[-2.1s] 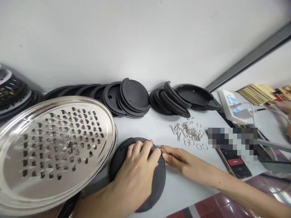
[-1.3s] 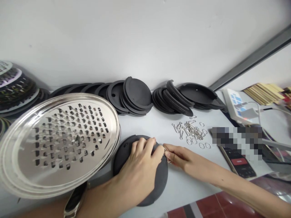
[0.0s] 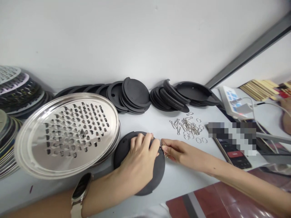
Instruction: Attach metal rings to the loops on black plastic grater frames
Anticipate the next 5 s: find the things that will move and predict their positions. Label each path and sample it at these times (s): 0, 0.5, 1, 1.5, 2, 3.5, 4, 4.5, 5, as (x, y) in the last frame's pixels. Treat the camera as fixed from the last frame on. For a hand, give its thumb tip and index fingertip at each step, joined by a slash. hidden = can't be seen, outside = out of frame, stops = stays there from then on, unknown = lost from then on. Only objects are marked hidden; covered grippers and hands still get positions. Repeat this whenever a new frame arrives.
black plastic round frame: (139, 163) (139, 163) (139, 163) (139, 163) (139, 164) (138, 164) (139, 164) (155, 146) (155, 132)
left hand: (152, 151)/(157, 150) (152, 151)/(156, 152) (151, 151)/(155, 150) (152, 151)/(156, 148) (152, 152)/(156, 148) (155, 152)/(158, 145) (142, 208)/(148, 156) (160, 168)/(162, 142) (161, 207)/(173, 185)
right hand: (160, 147)/(169, 156) (158, 150)/(164, 156) (159, 148)/(165, 158) (160, 149)/(167, 157) (161, 150)/(167, 158) (165, 148)/(160, 146) (171, 150)/(162, 145) (169, 132)/(163, 127) (165, 126)/(161, 115)

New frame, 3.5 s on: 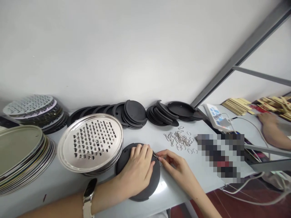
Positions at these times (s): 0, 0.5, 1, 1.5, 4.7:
black plastic round frame: (138, 171) (139, 172) (153, 158) (152, 146) (158, 143)
left hand: (152, 160)/(154, 155) (143, 214)/(146, 164) (158, 178)/(158, 153) (156, 204)/(166, 185) outside
right hand: (160, 157)/(156, 156) (165, 159)/(158, 155) (163, 143)/(159, 140) (159, 138)/(156, 129) (182, 160)/(154, 154)

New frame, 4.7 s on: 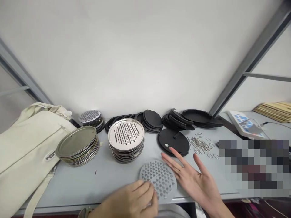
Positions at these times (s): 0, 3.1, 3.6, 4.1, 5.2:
thin grey perforated disc: (158, 180) (159, 165) (156, 165) (175, 174) (157, 169)
olive round metal tray: (77, 141) hidden hidden (151, 188) (157, 171)
right hand: (195, 153)/(170, 148) (172, 173)/(167, 168) (161, 171)/(160, 174) (186, 178)/(185, 178) (163, 175)/(163, 176)

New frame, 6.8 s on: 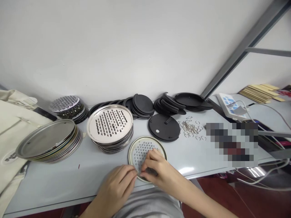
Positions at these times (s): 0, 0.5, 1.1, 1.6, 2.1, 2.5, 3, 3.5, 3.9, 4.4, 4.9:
right hand: (142, 174)/(144, 174) (146, 167)/(144, 172) (145, 166)/(145, 174) (146, 167)/(143, 174) (151, 171)/(149, 169) (149, 171)/(147, 173) (150, 172)/(146, 151) (149, 171)/(153, 138) (150, 174)/(155, 138) (150, 173)/(155, 139) (149, 170)/(153, 140)

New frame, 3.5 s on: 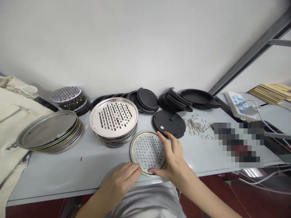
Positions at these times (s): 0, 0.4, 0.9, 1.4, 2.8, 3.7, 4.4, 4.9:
left hand: (131, 173)/(143, 170) (133, 176)/(143, 174) (131, 175)/(143, 174) (131, 175)/(142, 174) (135, 175)/(142, 174) (137, 175)/(144, 174) (136, 178)/(144, 174) (131, 171)/(143, 166)
right hand: (152, 166)/(158, 134) (153, 169)/(160, 134) (154, 168)/(159, 135) (152, 166)/(157, 136) (152, 164)/(156, 137) (153, 164)/(155, 138) (153, 164)/(158, 138) (172, 151)/(169, 155)

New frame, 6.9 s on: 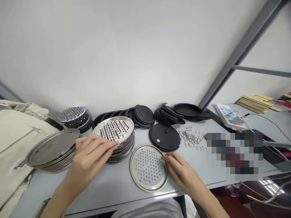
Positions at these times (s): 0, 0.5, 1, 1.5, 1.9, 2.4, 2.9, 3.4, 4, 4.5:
olive round metal tray: (149, 168) (149, 168) (149, 168) (149, 168) (148, 169) hidden hidden hidden (156, 160) (153, 163)
silver slotted grater lid: (113, 131) (111, 129) (161, 179) (158, 177) (150, 167) (150, 168) (149, 172) (152, 170) (156, 168) (153, 168)
left hand: (112, 147)/(117, 145) (107, 138)/(111, 133) (120, 174)/(126, 172) (132, 171)/(135, 182) (131, 170)/(130, 176) (132, 171)/(130, 179) (133, 175)/(129, 178) (137, 174)/(131, 170) (139, 174)/(137, 172) (135, 173)/(135, 169)
right hand: (169, 163)/(161, 160) (168, 164)/(160, 159) (169, 181)/(164, 160) (171, 163)/(167, 155) (162, 155)/(160, 146) (164, 157)/(165, 158) (165, 163)/(165, 165) (168, 162)/(169, 165) (175, 163)/(175, 159) (168, 165)/(165, 159)

